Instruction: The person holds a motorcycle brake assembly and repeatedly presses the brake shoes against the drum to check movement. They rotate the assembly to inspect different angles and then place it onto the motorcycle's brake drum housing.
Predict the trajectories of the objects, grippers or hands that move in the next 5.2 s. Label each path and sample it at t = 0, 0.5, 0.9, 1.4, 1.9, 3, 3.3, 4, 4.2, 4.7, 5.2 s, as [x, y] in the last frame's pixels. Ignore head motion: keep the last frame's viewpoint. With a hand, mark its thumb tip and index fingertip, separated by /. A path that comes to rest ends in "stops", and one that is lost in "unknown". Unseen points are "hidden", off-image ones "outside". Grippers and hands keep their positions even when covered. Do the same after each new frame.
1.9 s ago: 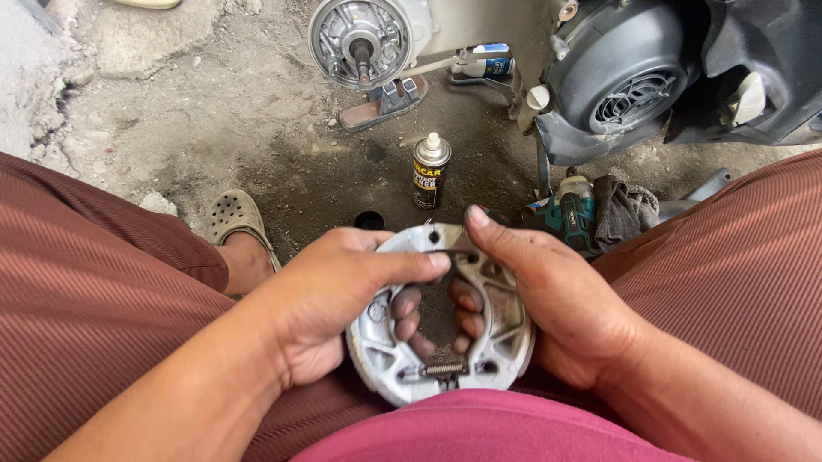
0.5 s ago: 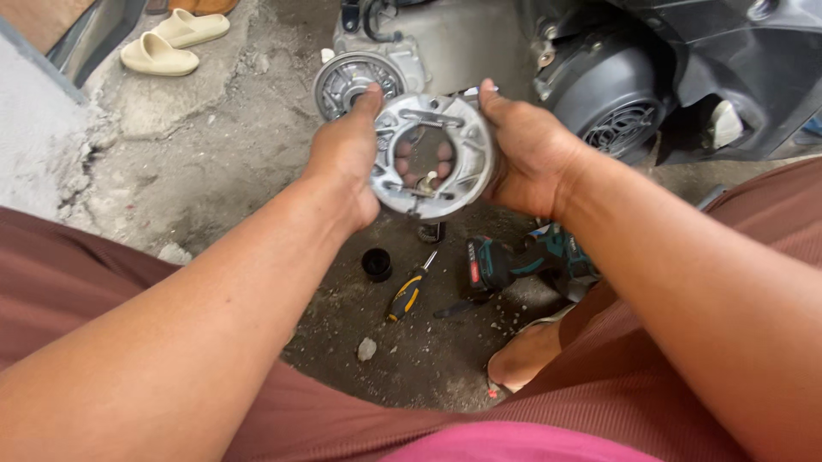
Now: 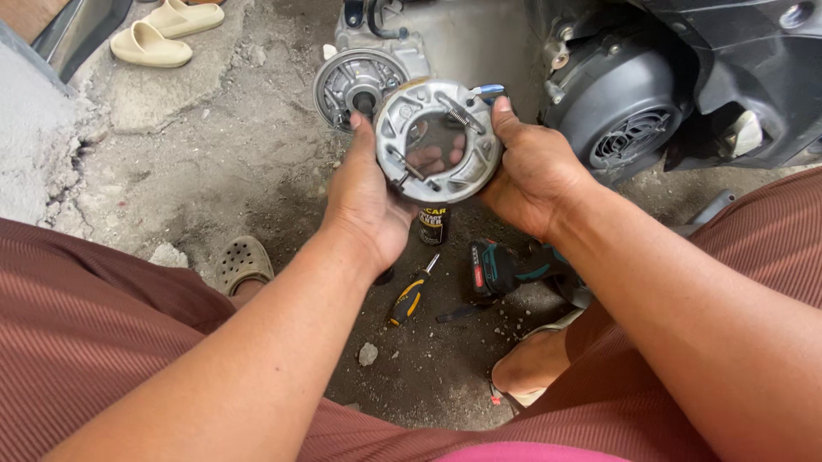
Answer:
silver ring-shaped brake shoe assembly: [437, 141] [427, 139] [454, 153] [444, 151] [446, 158] [389, 136] [375, 119] [414, 137] [427, 127] [435, 107] [415, 108]
left hand: [355, 116]/[409, 123] [359, 105]/[395, 115] [386, 126]/[420, 151] [350, 119]/[411, 138] [382, 102]/[413, 153] [359, 147]/[357, 142] [345, 142]/[350, 135] [372, 133]/[362, 115] [372, 120]/[390, 132] [375, 92]/[394, 96] [389, 139]/[417, 152]
right hand: [501, 97]/[459, 114] [492, 108]/[444, 111] [494, 85]/[465, 107] [499, 86]/[463, 101] [498, 107]/[463, 117] [423, 125]/[414, 96] [421, 115]/[414, 94] [444, 99]/[438, 78] [469, 90]/[453, 57] [493, 61]/[463, 46] [449, 52]/[434, 81]

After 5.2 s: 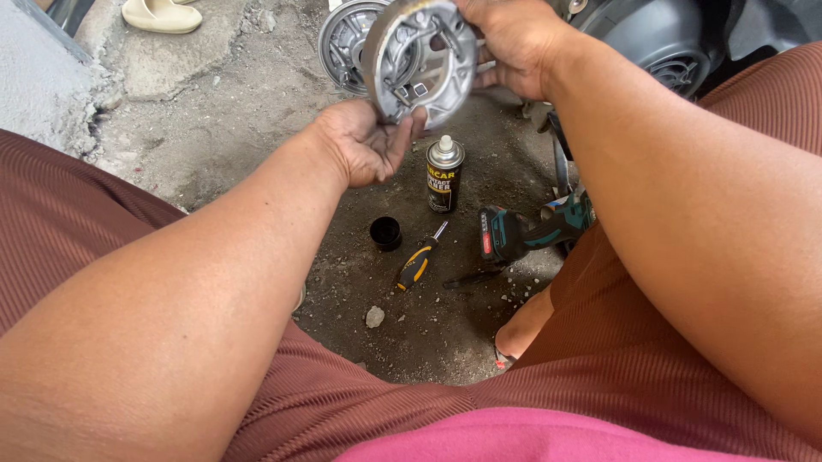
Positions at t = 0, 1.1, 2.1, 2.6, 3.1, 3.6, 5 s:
silver ring-shaped brake shoe assembly: [421, 62] [430, 58] [432, 53] [431, 50] [429, 55] [396, 64] [396, 87]
left hand: [394, 96]/[423, 110] [406, 93]/[440, 124] [386, 54]/[381, 37] [384, 52]/[377, 37] [368, 41]/[375, 40] [340, 71]/[364, 100] [336, 61]/[364, 76]
right hand: outside/[441, 33] outside/[442, 14] outside outside outside [450, 15]/[426, 33] [430, 44]/[426, 65]

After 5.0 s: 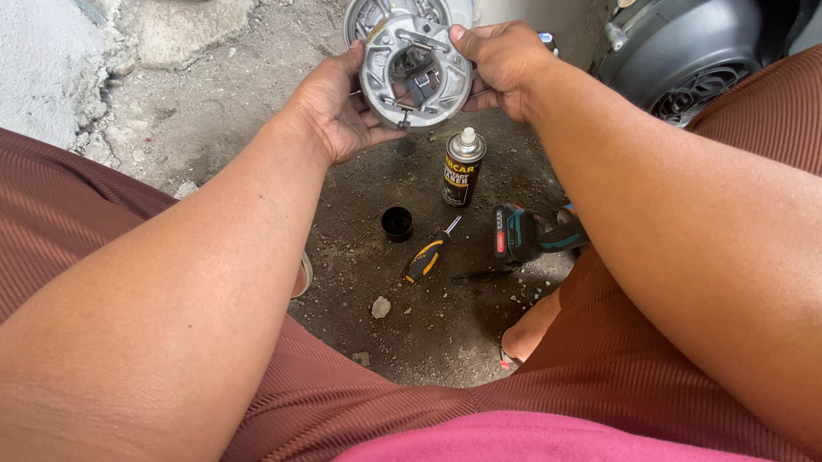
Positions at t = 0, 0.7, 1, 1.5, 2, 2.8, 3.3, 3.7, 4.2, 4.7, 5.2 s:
silver ring-shaped brake shoe assembly: [415, 73] [412, 66] [410, 66] [411, 67] [414, 62] [429, 61] [413, 51] [400, 51] [400, 43] [400, 34] [390, 61]
left hand: [355, 43]/[383, 61] [348, 45]/[386, 66] [348, 46]/[386, 65] [349, 44]/[383, 64] [353, 39]/[383, 55] [377, 60]/[397, 80] [365, 63]/[364, 52] [347, 46]/[366, 58] [339, 39]/[362, 53] [340, 22]/[364, 50] [330, 50]/[361, 72]
right hand: [452, 30]/[446, 52] [448, 15]/[446, 49] [447, 13]/[447, 48] [448, 14]/[445, 47] [453, 14]/[443, 40] [461, 50]/outside [460, 52]/[457, 5] [448, 41]/[444, 17] [450, 38]/[447, 16] [449, 23]/[451, 13] [436, 53]/[438, 39]

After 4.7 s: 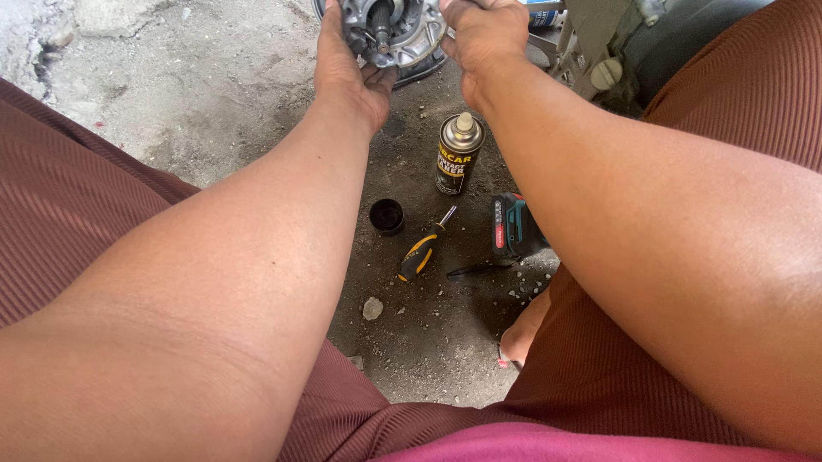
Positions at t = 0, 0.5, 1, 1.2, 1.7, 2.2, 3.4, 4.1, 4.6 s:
silver ring-shaped brake shoe assembly: [392, 17] [381, 44] [388, 39] [388, 39] [388, 38] [381, 32] [372, 33] [387, 41] [402, 45]
left hand: [330, 3]/[354, 33] [320, 33]/[351, 56] [330, 22]/[349, 43] [328, 27]/[350, 50] [334, 14]/[347, 56] [323, 0]/[338, 34] [310, 21]/[332, 43] [355, 60]/[364, 58] [376, 46]/[373, 15]
right hand: [441, 5]/outside [429, 36]/[430, 21] [431, 38]/[437, 13] [429, 39]/[436, 9] [431, 43]/[437, 19] [423, 42]/[431, 18] [414, 55]/[424, 17] [408, 77]/[433, 43] [415, 73]/[428, 46]

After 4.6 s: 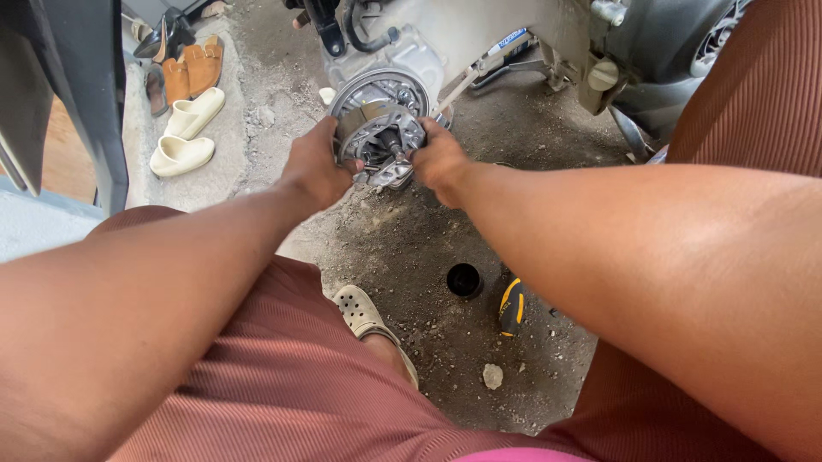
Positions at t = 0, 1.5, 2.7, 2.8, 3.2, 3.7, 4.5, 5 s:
silver ring-shaped brake shoe assembly: [381, 144] [377, 131] [376, 115] [376, 114] [371, 119] [369, 115] stops
left hand: [362, 164]/[345, 140] [352, 147]/[345, 117] [352, 129]/[350, 81] [351, 132]/[349, 85] [347, 133]/[346, 88] [345, 131]/[341, 83] [347, 128]/[343, 82] [343, 120]/[339, 75]
right hand: [405, 156]/[404, 124] [379, 168]/[410, 124] [374, 162]/[410, 113] [374, 162]/[410, 115] [369, 160]/[413, 108] [370, 161]/[417, 114] [375, 156]/[415, 117] [375, 146]/[416, 112]

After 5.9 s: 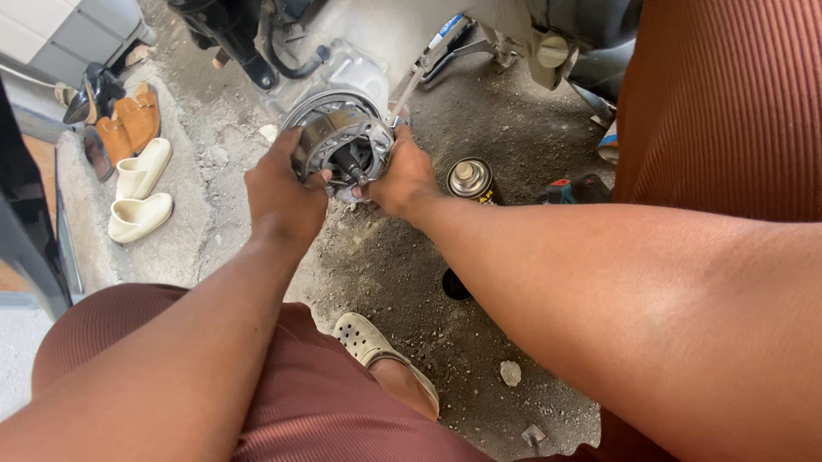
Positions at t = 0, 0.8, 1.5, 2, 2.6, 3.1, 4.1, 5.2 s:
silver ring-shaped brake shoe assembly: [344, 150] [347, 161] [341, 172] [339, 165] [345, 161] [348, 155] stops
left hand: [326, 173]/[305, 133] [325, 168]/[310, 129] [316, 182]/[317, 131] [330, 159]/[317, 123] [338, 154]/[318, 122] [346, 156]/[323, 122] [344, 157]/[331, 121] [344, 151]/[324, 115]
right hand: [357, 193]/[385, 138] [348, 207]/[374, 147] [352, 157]/[350, 145] [347, 150]/[348, 146] [359, 144]/[367, 151] stops

